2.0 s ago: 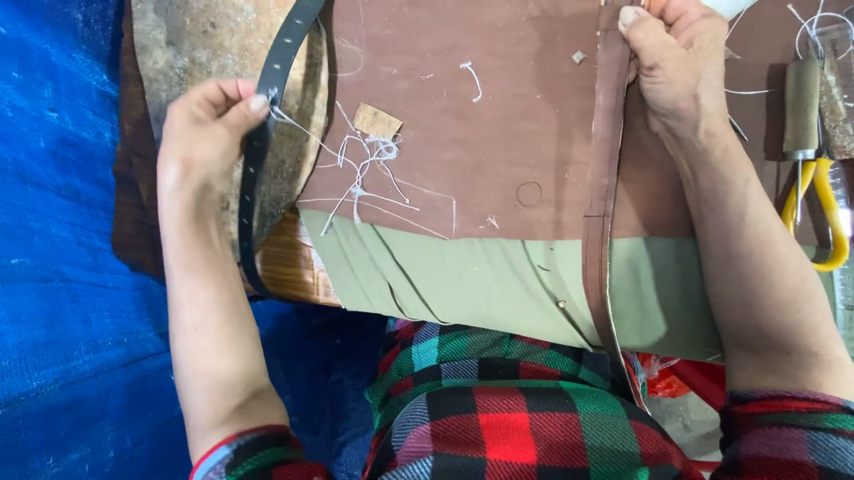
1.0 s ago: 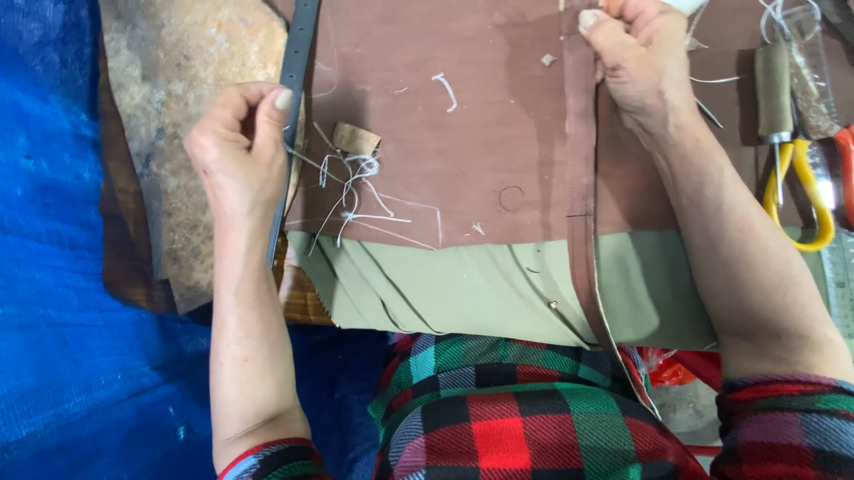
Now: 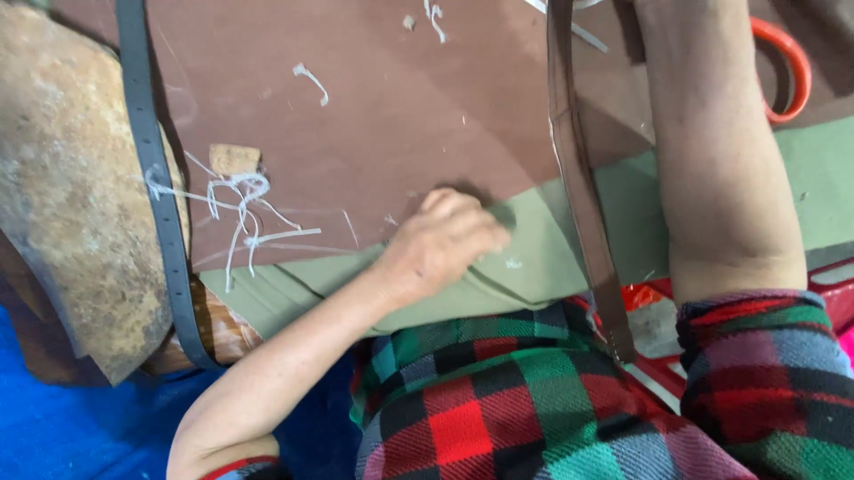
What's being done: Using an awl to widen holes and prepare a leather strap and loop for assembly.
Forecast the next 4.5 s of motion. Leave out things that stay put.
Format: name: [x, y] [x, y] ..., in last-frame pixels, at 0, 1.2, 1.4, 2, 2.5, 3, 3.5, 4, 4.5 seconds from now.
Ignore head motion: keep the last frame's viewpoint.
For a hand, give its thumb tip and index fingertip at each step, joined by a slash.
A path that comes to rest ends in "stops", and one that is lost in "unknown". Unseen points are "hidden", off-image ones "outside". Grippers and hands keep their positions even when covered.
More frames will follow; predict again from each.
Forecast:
brown leather strap with buckle: [567, 133] [539, 175] [530, 167] [525, 157] [527, 135] [534, 142] [549, 162] [551, 178] [545, 175]
small metal screw rivet: hidden hidden hidden [367, 49] [366, 55] [353, 54] [341, 52] [328, 51] [328, 51]
small metal screw rivet: outside outside outside outside outside outside [428, 13] [422, 30] [412, 44]
left hand: [497, 249]/[502, 244] [360, 38]/[366, 15] [353, 49]/[354, 21] [354, 49]/[357, 21] [356, 48]/[362, 32] [378, 61]/[377, 54] [441, 13]/outside [408, 35]/[416, 21] [400, 45]/[408, 36]
right hand: [544, 18]/[577, 19] outside outside outside outside outside outside [456, 8]/outside [458, 5]/outside

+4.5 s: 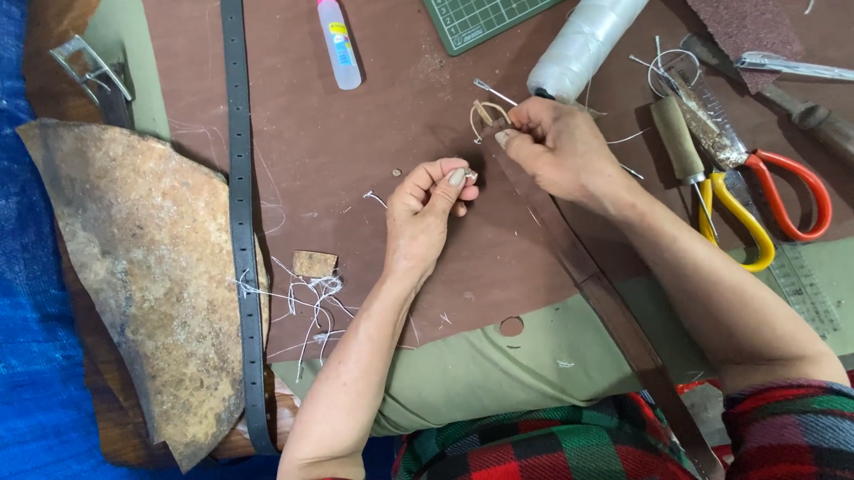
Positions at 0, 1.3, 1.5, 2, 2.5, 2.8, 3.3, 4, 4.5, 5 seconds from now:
brown leather strap with buckle: [587, 277] [584, 274] [589, 277] [583, 288] [575, 296] [577, 298] [577, 292] [568, 295] [576, 292] [569, 293]
small metal screw rivet: [471, 175] [514, 192] [517, 191] [457, 160] [461, 171] [460, 168] [437, 156] [457, 167] [458, 160] [459, 171]
left hand: [459, 173]/[465, 164] [460, 183]/[459, 175] [518, 202]/[508, 184] [445, 165]/[448, 158] [456, 171]/[461, 166] [455, 173]/[458, 168] [426, 164]/[430, 159] [450, 173]/[452, 170] stops
right hand: [507, 141]/[503, 131] [506, 132]/[503, 137] [504, 126]/[500, 127] [496, 145]/[494, 142] [478, 168]/[470, 159] [482, 165]/[477, 158] [492, 154]/[488, 151] [480, 168]/[472, 159] [491, 156]/[483, 155] [484, 166]/[481, 162]

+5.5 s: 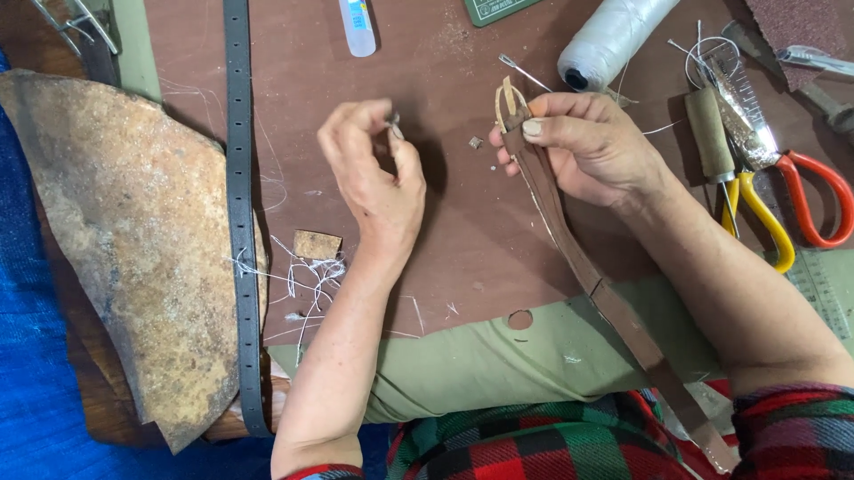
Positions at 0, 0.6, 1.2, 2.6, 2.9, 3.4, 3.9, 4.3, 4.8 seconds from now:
left hand: [395, 129]/[397, 112] [485, 157]/[485, 142] [473, 155]/[479, 144] [475, 158]/[484, 150] [481, 158]/[490, 150] [489, 156]/[490, 145] [486, 160]/[462, 135] [489, 166]/[453, 133] [487, 161]/[478, 138]
right hand: [525, 133]/[519, 129] [499, 145]/[494, 135] [488, 142]/[487, 134] [487, 152]/[491, 152] [494, 144]/[497, 141] [494, 144]/[499, 142] [490, 150]/[491, 143] [488, 151]/[489, 148] [498, 148]/[491, 141]

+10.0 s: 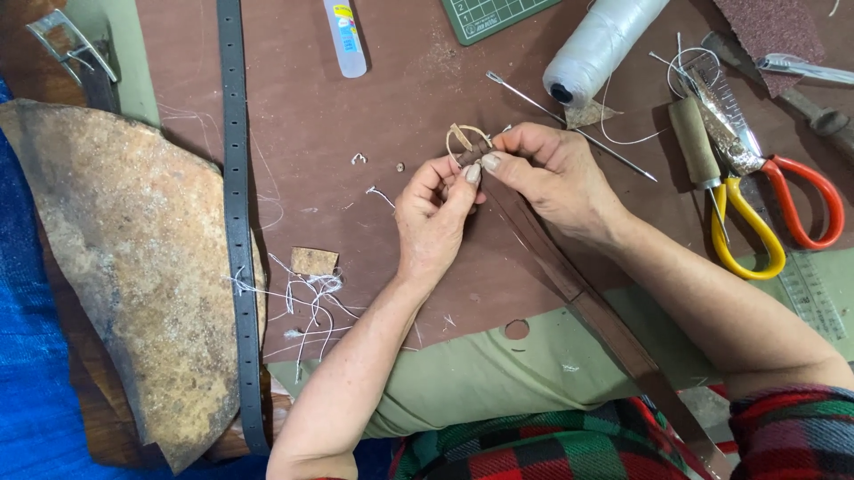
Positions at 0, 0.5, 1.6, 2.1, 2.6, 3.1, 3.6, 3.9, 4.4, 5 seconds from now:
wooden-handled awl: [697, 152] [697, 152] [697, 152] [697, 152] [690, 128] [724, 62] [715, 81] stops
long thin metal needle tool: [571, 127] [571, 127] [571, 127] [571, 127] [571, 127] [571, 127] [571, 127] [563, 138] [552, 151] [553, 142]
left hand: [472, 170]/[473, 169] [476, 172]/[477, 169] [461, 162]/[460, 176] [455, 159]/[448, 182] [456, 160]/[450, 178] [458, 159]/[454, 174] [457, 162]/[459, 170] [456, 161]/[459, 170] [459, 161]/[461, 164] [464, 161]/[466, 162]
right hand: [482, 158]/[478, 154] [488, 159]/[484, 155] [616, 52]/[614, 60] [746, 90]/[742, 105] [685, 145]/[697, 99] [714, 52]/[723, 26] [610, 169]/[602, 163] [589, 175]/[582, 157] [588, 188]/[570, 153] [593, 190]/[565, 146]

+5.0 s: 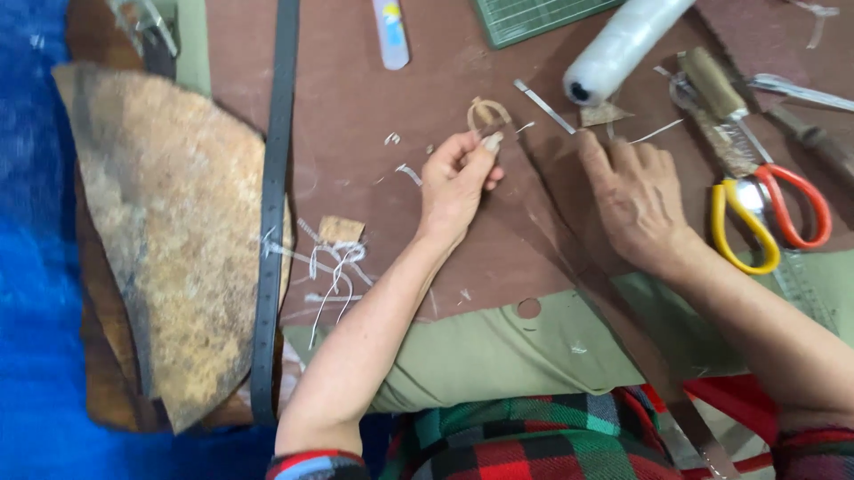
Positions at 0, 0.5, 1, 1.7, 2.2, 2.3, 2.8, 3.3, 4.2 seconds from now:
long thin metal needle tool: [574, 132] [598, 142] [677, 81] [666, 104] [677, 116] [677, 114] [673, 114] [640, 157] [651, 144]
right hand: [607, 178]/[585, 135] [625, 185]/[602, 125] [640, 107]/[638, 102] [594, 106]/[607, 106] [591, 118]/[592, 111] [590, 116]/[593, 110] [591, 115]/[593, 108] [568, 140]/[563, 135] [560, 130]/[554, 126]

